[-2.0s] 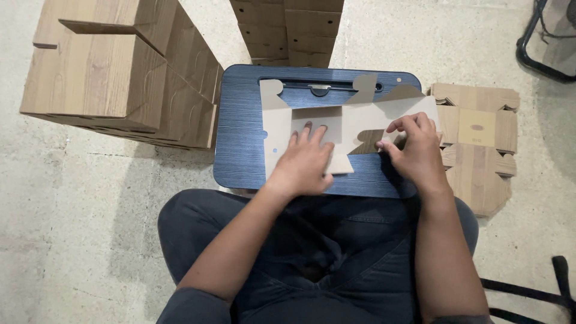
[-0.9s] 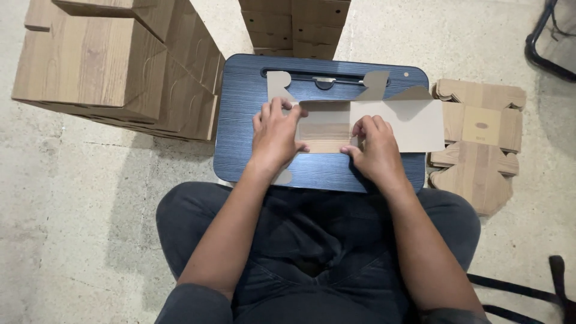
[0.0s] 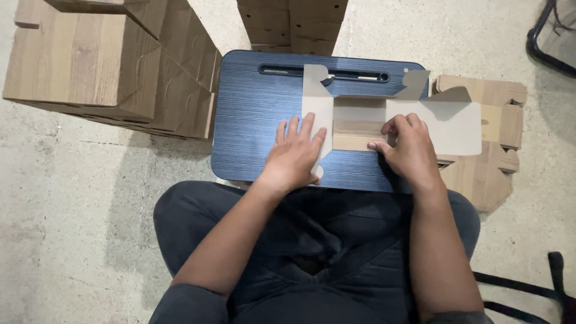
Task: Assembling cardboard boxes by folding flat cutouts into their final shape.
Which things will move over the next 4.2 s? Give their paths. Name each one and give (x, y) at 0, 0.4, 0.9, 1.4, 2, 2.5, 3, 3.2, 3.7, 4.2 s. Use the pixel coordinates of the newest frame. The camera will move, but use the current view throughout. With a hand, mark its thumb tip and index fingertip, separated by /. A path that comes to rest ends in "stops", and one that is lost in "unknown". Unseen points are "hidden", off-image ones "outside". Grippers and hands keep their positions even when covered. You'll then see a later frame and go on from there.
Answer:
wood-grain cardboard box: (373, 122) (374, 121) (373, 119) (373, 120) (372, 119) (365, 117) (362, 116) (361, 116) (358, 115) (356, 114)
left hand: (315, 186)/(321, 131) (322, 181)/(324, 133) (320, 144)/(308, 109) (305, 150)/(296, 109) (301, 144)/(304, 131) (318, 144)/(318, 140) (325, 131)/(325, 130) (321, 130)/(320, 127) (336, 140)/(339, 135) (335, 139)/(338, 134)
right hand: (373, 146)/(386, 133) (374, 143)/(387, 130) (352, 147)/(384, 128) (344, 151)/(381, 128) (354, 154)/(383, 123) (364, 140)/(358, 132) (354, 136)/(346, 133) (355, 135)/(347, 133) (352, 135)/(345, 135) (374, 150)/(375, 123)

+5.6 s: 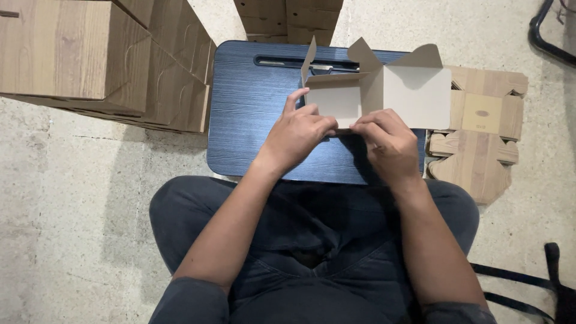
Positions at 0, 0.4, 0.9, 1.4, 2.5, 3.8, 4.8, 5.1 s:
wood-grain cardboard box: (356, 102) (355, 102) (352, 101) (354, 100) (328, 117) (317, 111) stops
left hand: (337, 134)/(334, 125) (333, 131)/(333, 122) (331, 130)/(328, 122) (334, 138)/(331, 131) (332, 157)/(338, 142) (315, 134)/(330, 131) (321, 136)/(330, 135) (323, 137)/(333, 136)
right hand: (356, 123)/(353, 130) (356, 120)/(351, 129) (352, 119)/(345, 128) (343, 128)/(339, 136) (368, 97)/(354, 97) (351, 130)/(348, 126) (343, 134)/(343, 128) (350, 135)/(344, 139)

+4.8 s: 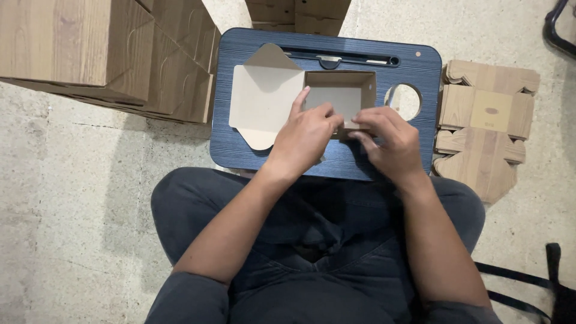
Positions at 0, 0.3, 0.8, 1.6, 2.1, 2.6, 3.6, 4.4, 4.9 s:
wood-grain cardboard box: (324, 102) (326, 100) (325, 99) (327, 101) (328, 100) (343, 104) (318, 61) (363, 110) (378, 92)
left hand: (328, 130)/(337, 129) (331, 131)/(340, 130) (311, 171)/(325, 147) (332, 135)/(330, 138) (322, 126)/(321, 134) (325, 126)/(319, 121) (323, 89)/(266, 21) (351, 138)/(348, 69) (373, 130)/(361, 78)
right hand: (352, 128)/(352, 122) (358, 130)/(352, 134) (356, 132)/(353, 136) (351, 130)/(353, 140) (368, 119)/(368, 121) (390, 117)/(377, 129) (391, 113)/(405, 93) (386, 127)/(408, 118) (388, 126)/(400, 128)

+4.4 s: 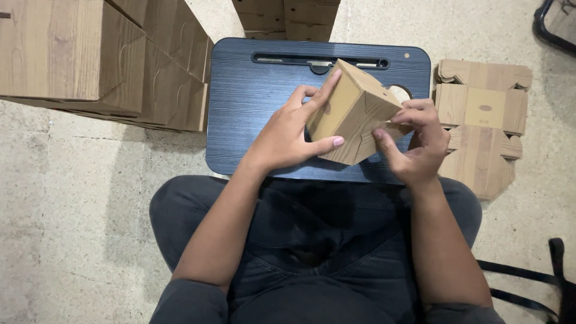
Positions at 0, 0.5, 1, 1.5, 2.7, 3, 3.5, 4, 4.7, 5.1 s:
wood-grain cardboard box: (353, 112) (366, 94) (370, 109) (383, 139) (357, 124) (334, 118) (359, 128) (353, 130) (344, 120) (344, 118)
left hand: (341, 141)/(335, 73) (364, 132)/(347, 82) (358, 132)/(352, 99) (371, 156)/(368, 120) (350, 142)/(335, 64) (313, 84)/(330, 98) (359, 149)/(329, 62) (339, 139)/(327, 66) (341, 114)/(317, 78) (342, 113)/(319, 85)
right hand: (377, 128)/(397, 119) (379, 128)/(390, 129) (370, 126)/(399, 123) (394, 148)/(414, 144) (379, 147)/(381, 86) (341, 181)/(382, 81) (375, 144)/(367, 98) (373, 150)/(369, 92) (363, 125)/(356, 126) (355, 130)/(356, 126)

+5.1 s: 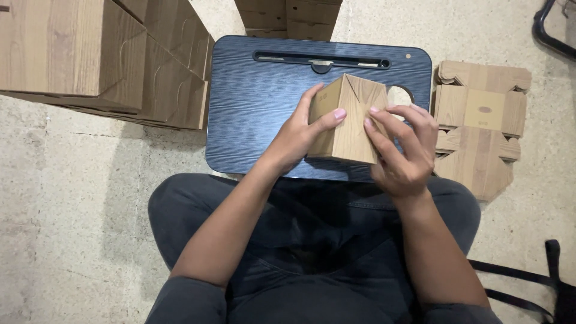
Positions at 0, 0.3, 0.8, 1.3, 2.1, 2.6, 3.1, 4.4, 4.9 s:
wood-grain cardboard box: (348, 118) (345, 114) (361, 127) (361, 127) (365, 129) (366, 128) (366, 130) (373, 131) (363, 124)
left hand: (348, 112)/(324, 84) (334, 100)/(321, 81) (342, 111)/(343, 97) (358, 137)/(344, 67) (350, 130)/(346, 67) (353, 134)/(347, 69) (357, 141)/(349, 73) (359, 139)/(353, 76) (352, 120)/(350, 72)
right hand: (360, 130)/(361, 126) (372, 167)/(370, 116) (372, 183)/(412, 91) (385, 137)/(391, 81) (396, 137)/(395, 81) (389, 136)/(397, 81) (394, 149)/(374, 111) (402, 139)/(398, 87) (407, 141)/(416, 83)

